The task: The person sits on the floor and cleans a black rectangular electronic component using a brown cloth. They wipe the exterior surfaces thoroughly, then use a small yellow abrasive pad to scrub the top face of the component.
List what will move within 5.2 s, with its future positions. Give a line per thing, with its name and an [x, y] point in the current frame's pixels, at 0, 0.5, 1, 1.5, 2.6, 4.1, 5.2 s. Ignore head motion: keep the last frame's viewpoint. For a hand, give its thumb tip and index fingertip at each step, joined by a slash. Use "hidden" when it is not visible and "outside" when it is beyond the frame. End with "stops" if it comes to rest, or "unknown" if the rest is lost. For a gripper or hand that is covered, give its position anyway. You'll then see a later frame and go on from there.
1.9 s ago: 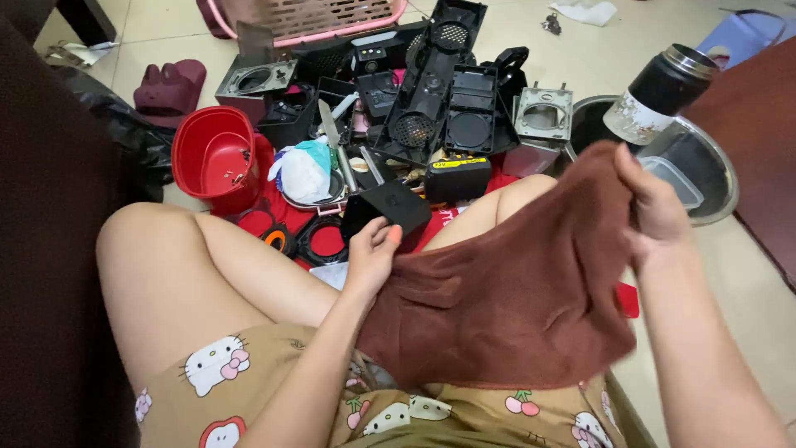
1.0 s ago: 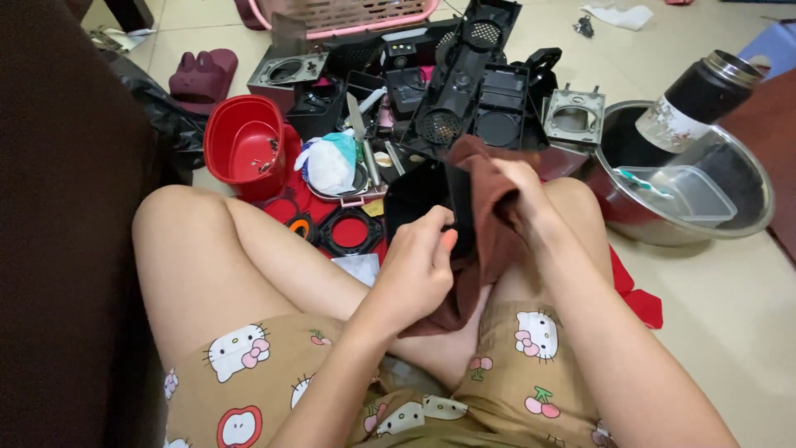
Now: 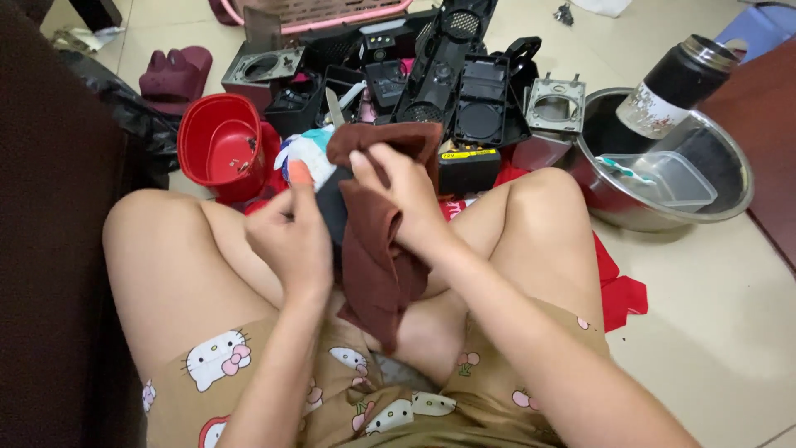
black plastic speaker housing: [333, 209] [346, 235] [329, 228] [336, 234] [353, 186] hidden hidden
brown cloth: [383, 230] [410, 250] [400, 247] [403, 264] [401, 246] [354, 238] [390, 224]
left hand: [293, 163]/[311, 233] [287, 179]/[307, 219] [283, 197]/[303, 229] [268, 200]/[302, 240] [302, 175]/[327, 206] [300, 171]/[293, 167] [351, 211]/[364, 250]
right hand: [345, 153]/[360, 182] [378, 161]/[372, 168] [421, 198]/[414, 197] [446, 217]/[436, 212] [419, 215]/[404, 209] [397, 225]/[424, 192] [404, 211]/[403, 231]

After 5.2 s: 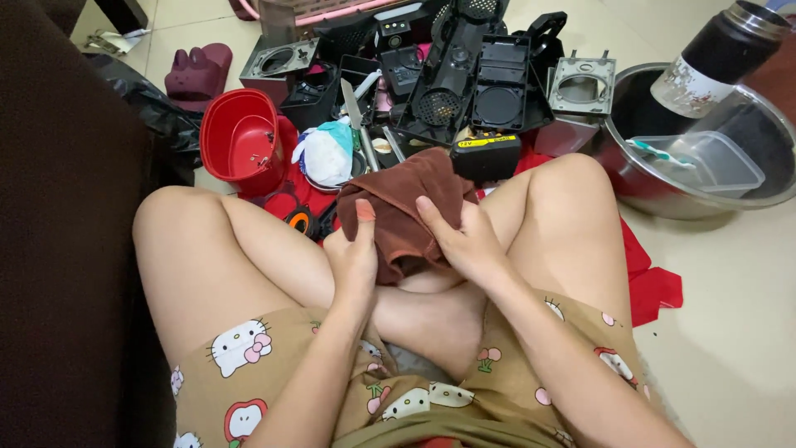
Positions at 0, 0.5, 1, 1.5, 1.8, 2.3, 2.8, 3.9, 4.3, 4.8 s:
brown cloth: [404, 214] [417, 216] [435, 214] [390, 217] [404, 210] [469, 235] [468, 260] [416, 277] [382, 237] [410, 233]
left hand: [365, 201]/[379, 241] [343, 202]/[372, 232] [310, 190]/[328, 222] [293, 188]/[332, 199] [320, 190]/[351, 198] [350, 195]/[377, 199] [360, 211]/[390, 216] [392, 201]/[407, 221] [291, 197]/[336, 192] [324, 182]/[378, 191]
right hand: [418, 200]/[418, 221] [446, 229]/[458, 211] [621, 158]/[646, 174] [544, 174]/[531, 139] [332, 261]/[335, 209] [373, 214]/[399, 208] [378, 307]/[383, 264] [405, 227]/[408, 195] [390, 187]/[407, 182] [439, 209]/[452, 192]

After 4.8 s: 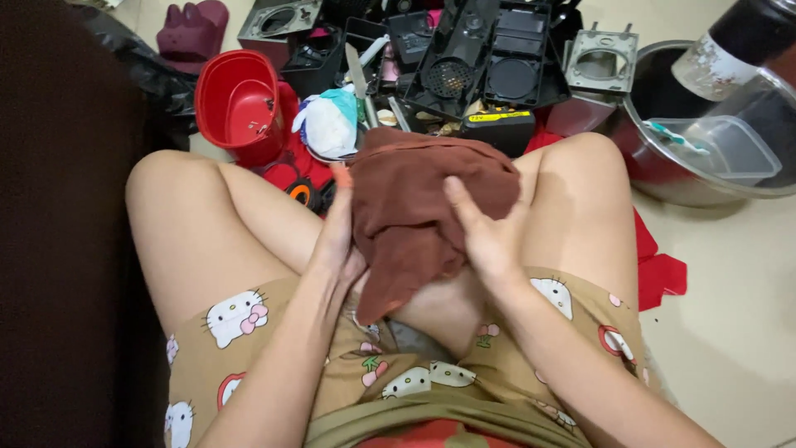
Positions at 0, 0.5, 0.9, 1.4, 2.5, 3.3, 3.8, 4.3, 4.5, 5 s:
black plastic speaker housing: hidden hidden hidden hidden [455, 244] [460, 207] [421, 199] [384, 211] [393, 215] [407, 215]
brown cloth: [420, 212] [436, 236] [421, 230] [428, 229] [439, 197] [417, 197] [481, 188] [446, 202] [448, 208] [458, 194]
left hand: [334, 154]/[387, 167] [417, 240]/[414, 208] [412, 204]/[415, 199] [425, 222]/[407, 190] [455, 244]/[442, 203] [480, 308]/[452, 229] [447, 248]/[413, 196] [330, 161]/[371, 175] [364, 181]/[401, 191] [400, 198]/[412, 198]
right hand: [454, 187]/[468, 170] [477, 205]/[497, 170] [418, 198]/[466, 223] [433, 179]/[457, 201] [486, 175]/[471, 180] [495, 165]/[493, 179] [466, 169]/[473, 184] [427, 245]/[440, 198] [414, 258]/[434, 187] [411, 192]/[440, 203]

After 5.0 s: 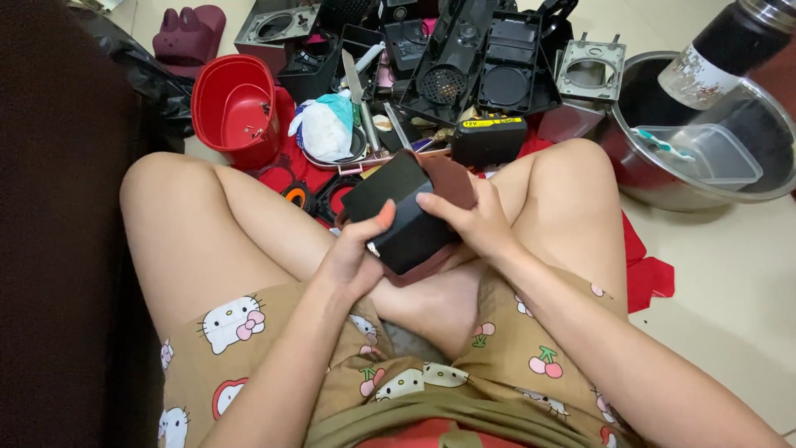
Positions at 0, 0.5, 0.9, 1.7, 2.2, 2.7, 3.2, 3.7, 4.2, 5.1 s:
black plastic speaker housing: [398, 214] [410, 215] [412, 215] [396, 228] [410, 213] [426, 210] [418, 207] [414, 216] [420, 216] [402, 221]
brown cloth: [448, 193] [463, 199] [463, 193] [377, 188] [437, 246] [466, 246] [454, 241] [430, 263] [417, 263] [404, 181]
left hand: [391, 197]/[403, 197] [403, 202]/[401, 200] [408, 177]/[390, 201] [381, 199]/[375, 186] [381, 192]/[376, 185] [409, 195]/[402, 180] [381, 176]/[370, 186] [395, 179]/[393, 186] [398, 195]/[393, 171] [377, 198]/[388, 190]
right hand: [401, 190]/[431, 202] [423, 198]/[452, 217] [421, 184]/[440, 178] [400, 193]/[380, 169] [379, 162]/[387, 158] [437, 172]/[439, 176] [434, 161]/[437, 134] [423, 198]/[423, 195] [443, 205]/[435, 194] [406, 218]/[390, 212]

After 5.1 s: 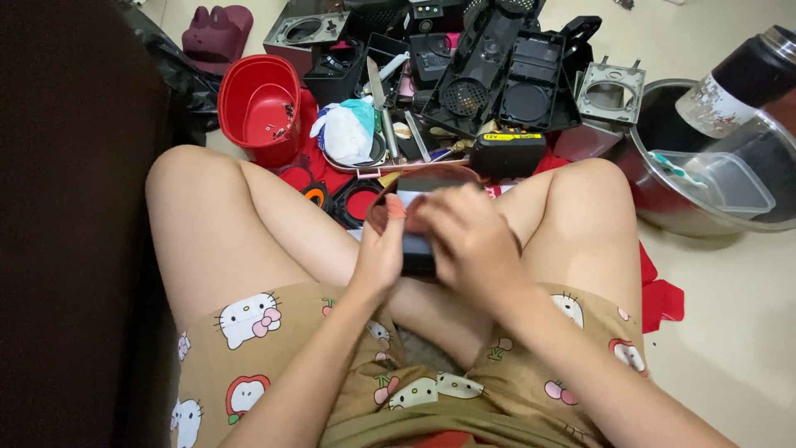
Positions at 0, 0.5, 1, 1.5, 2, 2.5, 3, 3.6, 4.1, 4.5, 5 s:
black plastic speaker housing: [420, 227] [420, 210] [407, 222] [409, 222] [409, 226] [411, 229] [409, 229] [413, 227] [418, 227] [430, 229] [449, 233]
brown cloth: [429, 187] [529, 233] [533, 247] [525, 256] [524, 258] [520, 256] [519, 258] [511, 256] [560, 249] [463, 224] [504, 274]
left hand: [400, 202]/[408, 195] [369, 193]/[386, 189] [351, 193]/[379, 201] [356, 193]/[381, 201] [357, 194]/[387, 206] [356, 196]/[386, 207] [356, 197]/[382, 208] [363, 195]/[386, 206] [370, 204]/[395, 206] [370, 203]/[405, 198] [392, 203]/[420, 206]
right hand: [431, 223]/[417, 216] [588, 179]/[608, 168] [521, 229]/[532, 198] [512, 239]/[521, 217] [513, 235]/[515, 224] [524, 233]/[513, 224] [521, 241]/[507, 232] [522, 241]/[513, 232] [634, 219]/[635, 235] [377, 219]/[391, 223] [444, 143]/[443, 156]

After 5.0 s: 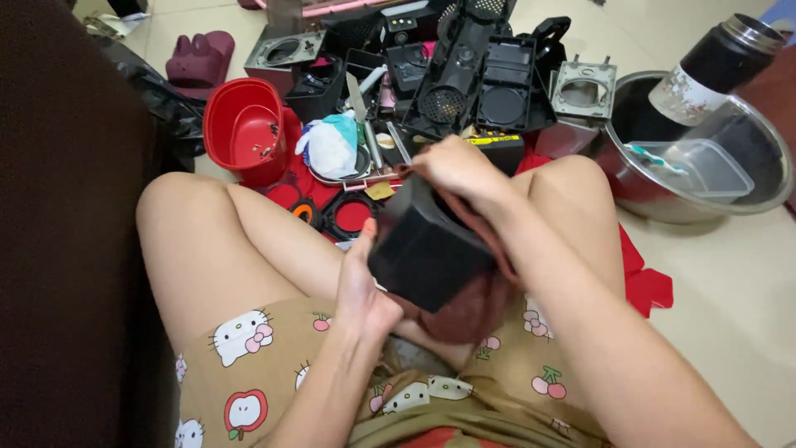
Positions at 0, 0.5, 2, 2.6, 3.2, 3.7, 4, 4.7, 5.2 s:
black plastic speaker housing: [427, 244] [494, 188] [536, 195] [464, 195] [425, 240] [427, 225] [416, 224] [400, 227] [408, 238]
brown cloth: [479, 280] [520, 281] [509, 290] [510, 279] stops
small yellow abrasive pad: [379, 190] [379, 190] [379, 190] [379, 190] [379, 190] [366, 201] [367, 193] [383, 251] [413, 267]
left hand: [370, 219]/[397, 220] [427, 167]/[448, 172] [407, 224]/[415, 226] [379, 261]/[367, 252] [369, 183]/[410, 207] [413, 216]/[402, 235] [394, 196]/[394, 220] [390, 202]/[367, 199] [402, 216]/[376, 202]
right hand: [416, 158]/[417, 169] [610, 163]/[587, 163] [573, 176]/[552, 159] [500, 159]/[481, 174] [448, 188]/[447, 206] [397, 213]/[390, 201] [399, 197]/[393, 191] [418, 261]/[404, 258] [402, 303]/[413, 267]

